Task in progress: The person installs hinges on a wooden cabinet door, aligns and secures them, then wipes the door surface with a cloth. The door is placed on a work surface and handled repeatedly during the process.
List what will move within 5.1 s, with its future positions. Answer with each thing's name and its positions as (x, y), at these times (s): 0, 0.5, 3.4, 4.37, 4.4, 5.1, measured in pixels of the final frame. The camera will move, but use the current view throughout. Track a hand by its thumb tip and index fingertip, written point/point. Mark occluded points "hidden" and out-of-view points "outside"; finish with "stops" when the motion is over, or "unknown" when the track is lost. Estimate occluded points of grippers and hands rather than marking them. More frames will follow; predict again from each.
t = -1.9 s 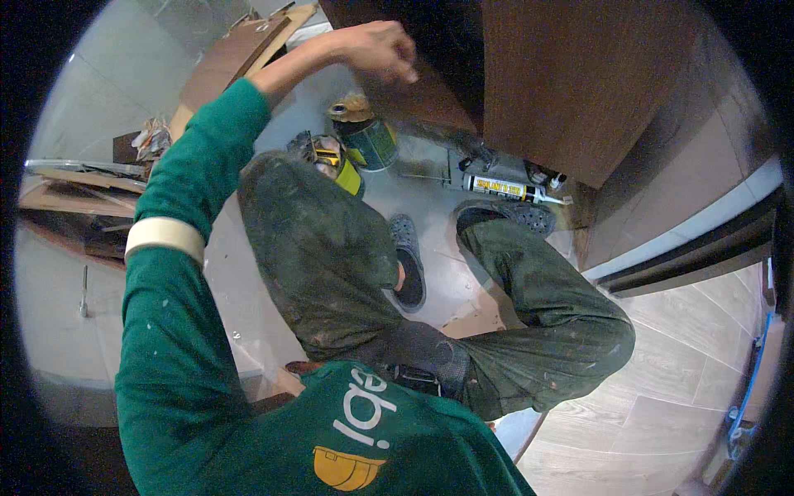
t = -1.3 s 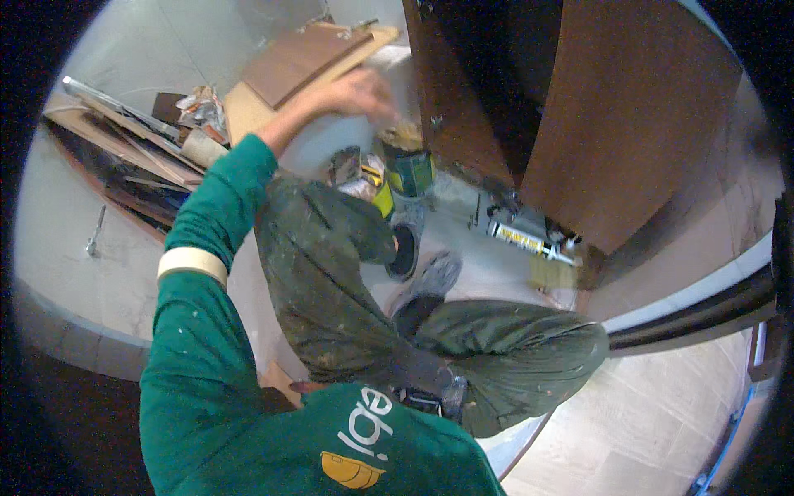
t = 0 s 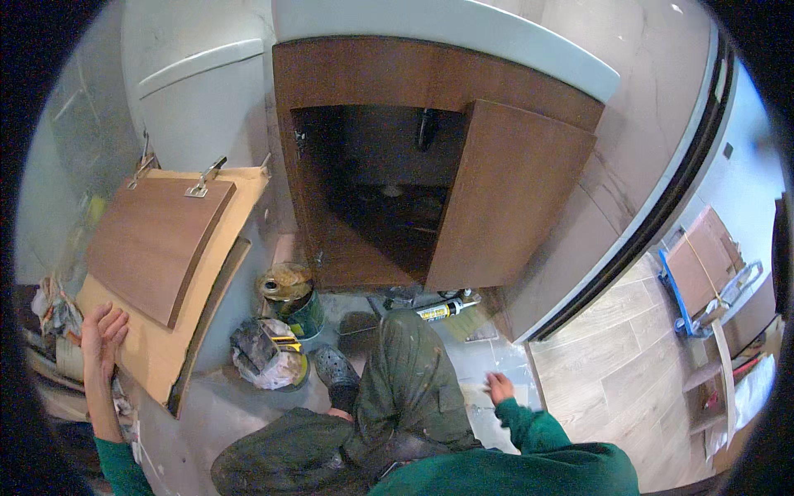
brown wooden vanity door: (506, 198) (506, 198) (584, 250) stops
right hand: (490, 374)/(486, 375) (438, 279)/(437, 256) (640, 147)/(600, 143) (459, 287)/(458, 280) (452, 282)/(449, 278) (364, 366)/(360, 364)

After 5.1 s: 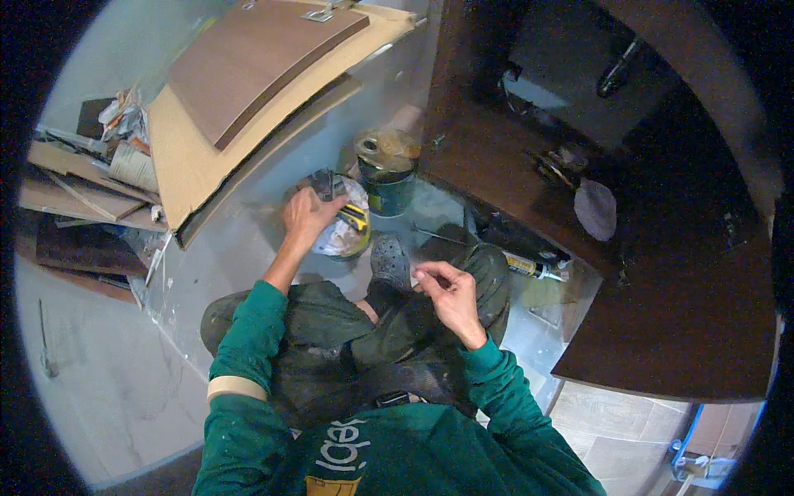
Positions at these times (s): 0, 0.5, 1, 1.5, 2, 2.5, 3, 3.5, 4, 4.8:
brown wooden vanity door: (682, 316) (682, 316) (682, 316) (682, 316) (672, 292) (655, 244) (645, 230) (649, 216) (651, 219) (644, 210)
worn folded sandpaper: (323, 190) (371, 226) (525, 299) (767, 327) (767, 288) (764, 233) (754, 211) (756, 224) (770, 243) (764, 245)
left hand: (344, 203)/(315, 203) (349, 207)/(383, 203) (488, 287)/(501, 244) (597, 338)/(616, 304) (663, 358)/(673, 318) (642, 298)/(646, 274) (633, 273)/(637, 251) (628, 257)/(625, 236) (644, 232)/(643, 198) (588, 238)/(581, 198)
right hand: (419, 274)/(417, 270) (388, 302)/(434, 217) (499, 321)/(537, 280) unknown

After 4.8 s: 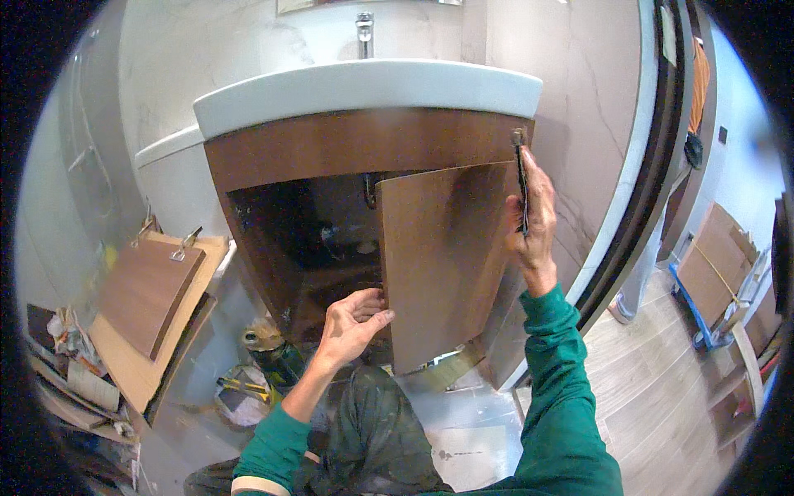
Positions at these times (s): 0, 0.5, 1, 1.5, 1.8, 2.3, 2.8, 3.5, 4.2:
brown wooden vanity door: (444, 258) (443, 287) (460, 236) (456, 242) (461, 240) (456, 241) (452, 244) (450, 242) (452, 232)
worn folded sandpaper: (521, 180) (378, 199) (403, 325) (408, 359) (446, 388) (476, 397) (469, 398) (460, 392) (457, 409)
left hand: (390, 313)/(377, 291) (361, 305)/(381, 298) (328, 278)/(371, 286) (344, 266)/(380, 270) (361, 277)/(380, 279) (379, 270)/(389, 271) (371, 210)/(384, 211) (366, 308)/(364, 302) (398, 311)/(383, 287)
right hand: (511, 195)/(524, 155) (411, 227)/(374, 181) (422, 346)/(390, 327) (420, 379)/(400, 359) (444, 406)/(438, 391) (480, 401)/(476, 399) (475, 402)/(469, 400) (465, 396)/(459, 394) (462, 409)/(456, 407)

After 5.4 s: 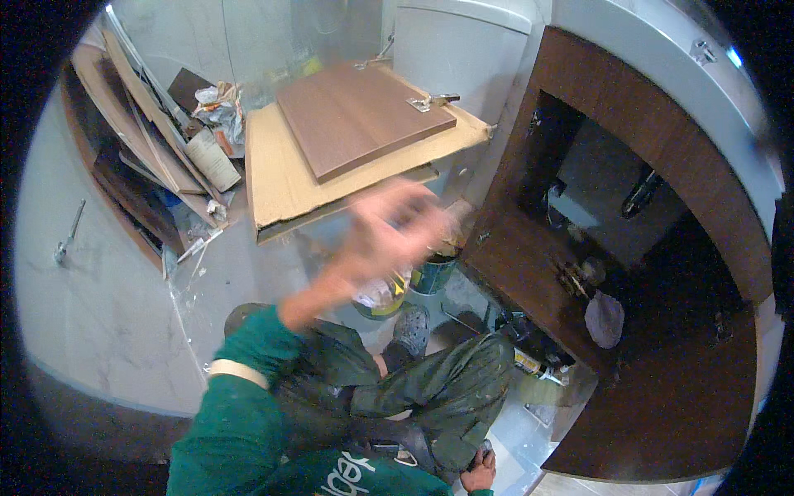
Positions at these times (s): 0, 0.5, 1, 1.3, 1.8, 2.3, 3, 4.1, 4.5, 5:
brown door panel with metal hinges: (360, 118) (364, 117) (361, 122) (358, 114) (351, 101) (261, 161) (210, 184) (332, 127) (333, 134) (335, 139)
left hand: (441, 222)/(430, 203) (301, 113)/(279, 121) (305, 107)/(295, 112) (298, 98)/(293, 110) (274, 87)/(284, 96) (152, 132)/(163, 123) (103, 202)/(116, 180) (262, 98)/(269, 99) (273, 107)/(282, 111) (281, 115)/(264, 145)
right hand: (468, 464)/(482, 446) (449, 158)/(463, 138) (418, 94)/(445, 98) (408, 80)/(458, 78) (422, 66)/(440, 73) (409, 109)/(424, 105) (340, 230)/(331, 212) (366, 163)/(384, 158) (362, 170)/(375, 166) (374, 168)/(371, 183)

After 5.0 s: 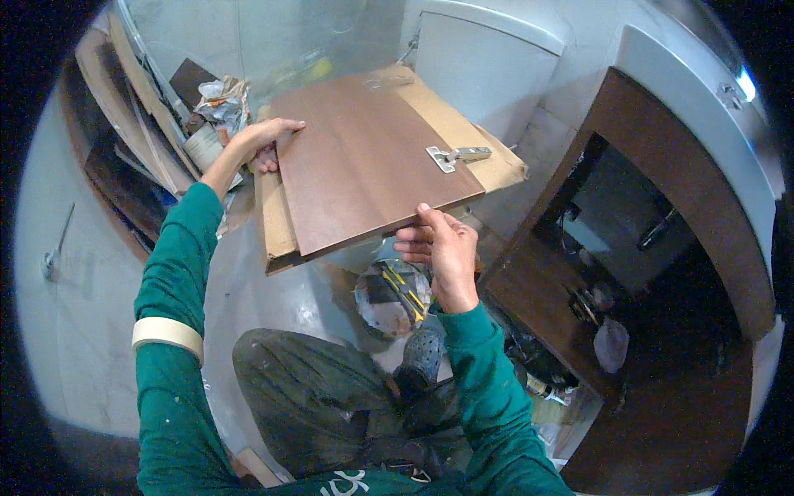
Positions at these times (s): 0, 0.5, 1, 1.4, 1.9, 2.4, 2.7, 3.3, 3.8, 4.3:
left hand: (304, 123)/(283, 155) (350, 249)/(347, 224) (321, 272)/(319, 260) (328, 276)/(315, 257) (331, 269)/(334, 249) (328, 254)/(337, 231) (340, 245)/(354, 229) (334, 243)/(347, 229) (361, 257)/(374, 221) (446, 222)/(465, 193)
right hand: (424, 203)/(416, 217) (403, 247)/(417, 216) (438, 252)/(446, 207) (362, 287)/(350, 243) (454, 317)/(459, 309) (460, 333)/(462, 328) (561, 333)/(556, 332) (599, 333)/(594, 334) (598, 324)/(594, 323) (598, 326)/(596, 323)

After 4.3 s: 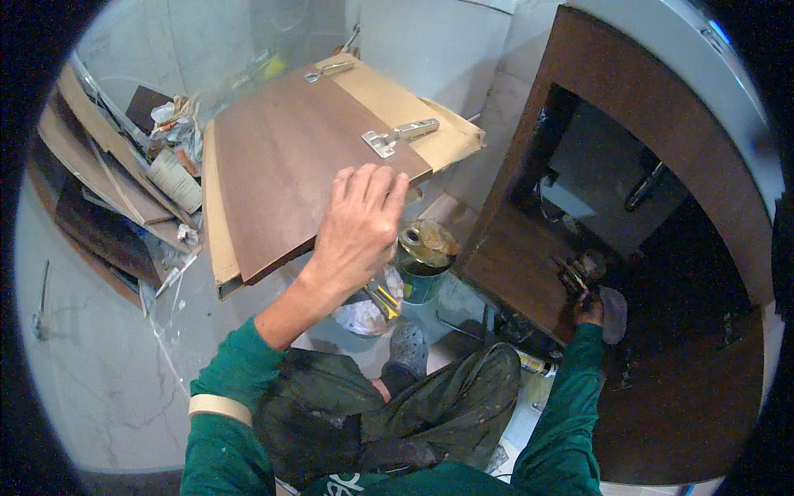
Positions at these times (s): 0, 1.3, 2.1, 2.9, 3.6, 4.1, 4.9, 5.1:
dark gray sandpaper sheet: hidden (360, 288) (325, 304) (433, 189) (418, 205) (426, 250) (336, 240) (346, 228)
yellow and black utility knife: (382, 299) (382, 299) (369, 283) (366, 290) stops
left hand: (389, 213)/(404, 178) (356, 308)/(350, 285) (322, 332)/(302, 311) (271, 280)/(255, 260) (277, 279)/(262, 263) (302, 279)/(300, 254) (265, 278)/(248, 240) (273, 281)/(255, 243)
right hand: (592, 291)/(590, 288) (455, 336)/(456, 325) (382, 303)/(386, 284) (418, 166)/(428, 175) (403, 180)/(415, 200) (432, 257)/(422, 233) (342, 266)/(310, 239) (355, 253)/(324, 216)

